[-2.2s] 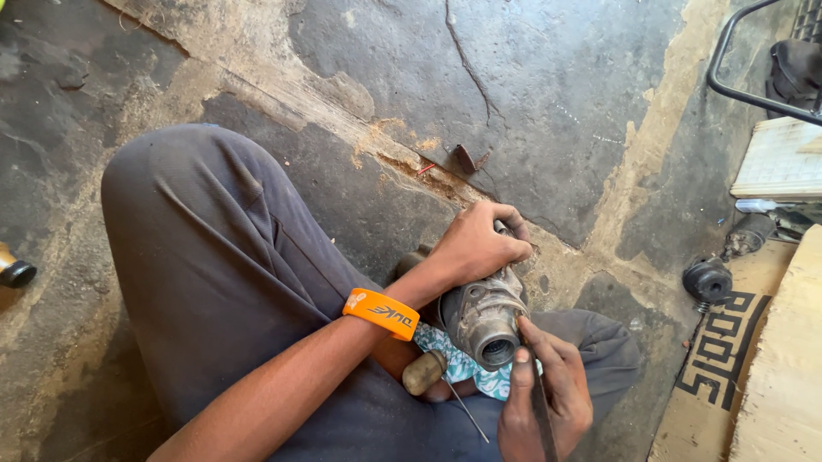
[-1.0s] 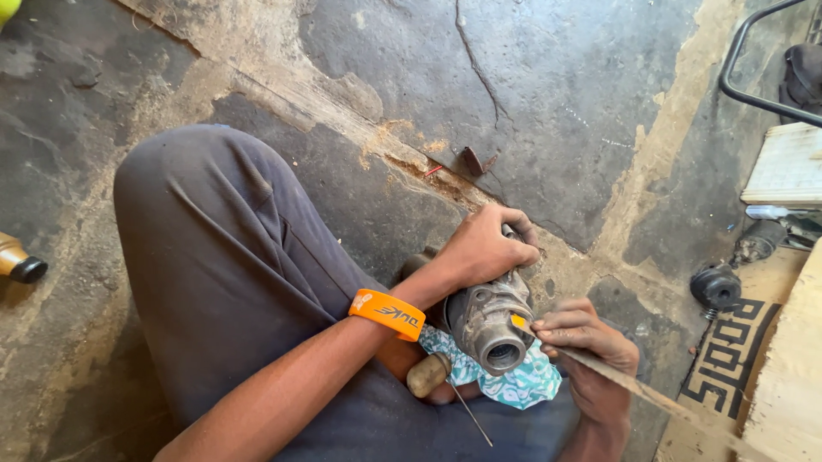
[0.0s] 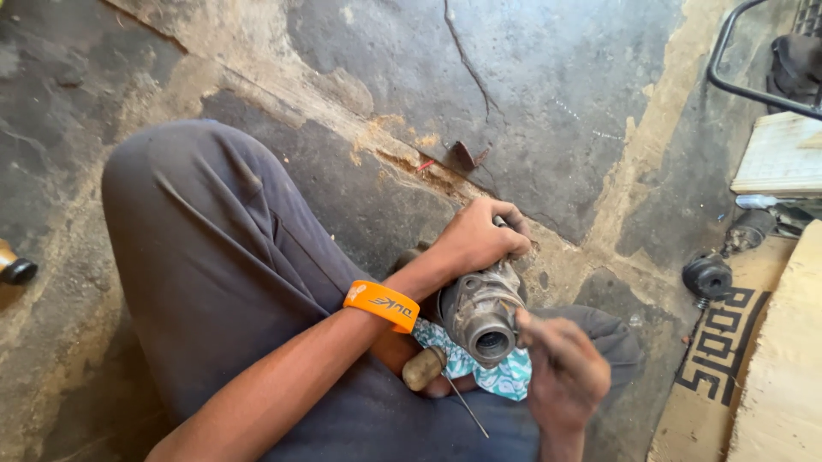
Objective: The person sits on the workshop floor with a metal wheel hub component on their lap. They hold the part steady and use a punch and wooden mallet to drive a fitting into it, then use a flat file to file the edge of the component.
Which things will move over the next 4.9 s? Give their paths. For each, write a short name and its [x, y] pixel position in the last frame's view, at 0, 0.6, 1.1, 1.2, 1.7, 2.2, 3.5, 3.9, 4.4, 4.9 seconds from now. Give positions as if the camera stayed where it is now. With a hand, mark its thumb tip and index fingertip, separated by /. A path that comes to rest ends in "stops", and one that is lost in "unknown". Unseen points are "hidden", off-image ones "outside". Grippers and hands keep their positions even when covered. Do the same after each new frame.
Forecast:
long flat metal file with yellow tip: [578, 370] [568, 398] [563, 395] [563, 396] [564, 395] [611, 388] [611, 393] [641, 378] [606, 376] [634, 396]
right hand: [524, 330]/[526, 316] [528, 335]/[527, 319] [527, 341]/[525, 324] [526, 341]/[524, 324] [525, 336]/[524, 325] [552, 332]/[553, 315] [545, 334]/[533, 305] [547, 328]/[538, 301] [547, 333]/[545, 311] [574, 352]/[583, 334]

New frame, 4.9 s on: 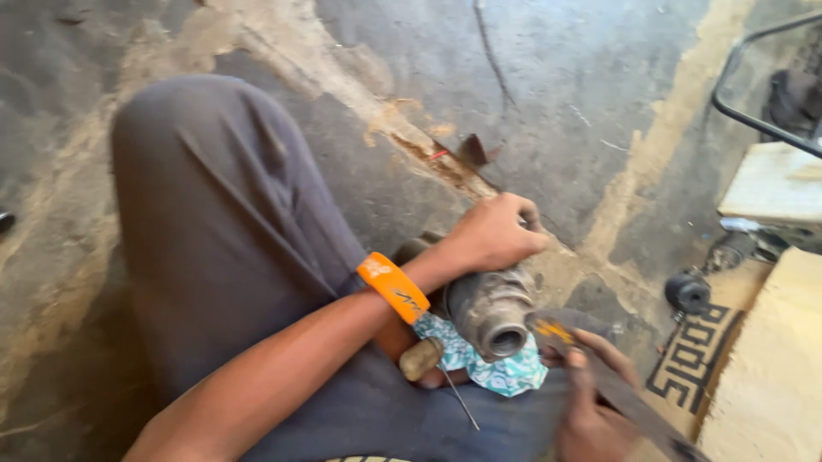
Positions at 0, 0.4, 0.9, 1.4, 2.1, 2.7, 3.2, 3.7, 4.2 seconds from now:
long flat metal file with yellow tip: [629, 400] [623, 402] [600, 392] [573, 390] [656, 371] [642, 406] [573, 415] [568, 419] [560, 420]
left hand: [540, 241]/[531, 233] [540, 242]/[529, 236] [541, 242]/[531, 234] [538, 241]/[529, 237] [540, 240]/[530, 237] [537, 239]/[531, 238] [535, 241]/[530, 242] [528, 240]/[530, 241] [518, 241]/[525, 239]
right hand: [574, 354]/[583, 337] [544, 332]/[554, 317] [538, 327]/[550, 315] [527, 331]/[532, 313] [532, 323]/[518, 305] [588, 358]/[596, 343] [535, 363]/[546, 354] [522, 354]/[530, 344] [519, 346]/[525, 341]

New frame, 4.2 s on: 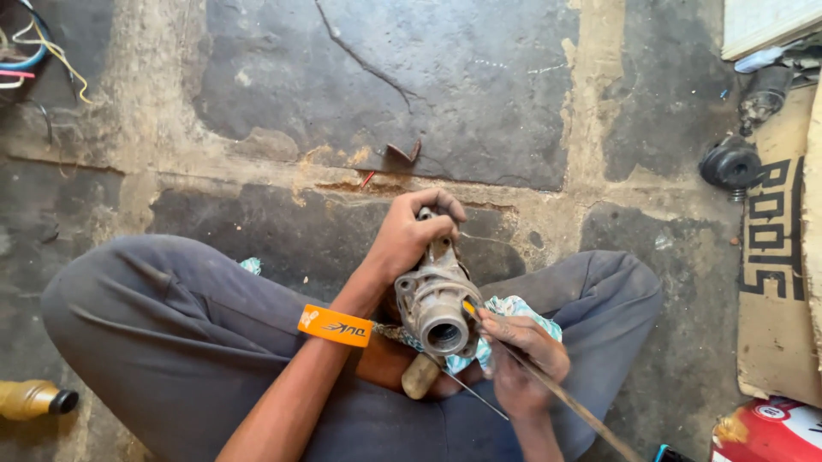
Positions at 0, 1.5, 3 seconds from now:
right hand: [489, 328]/[490, 321] [499, 325]/[502, 308] [502, 344]/[499, 322]

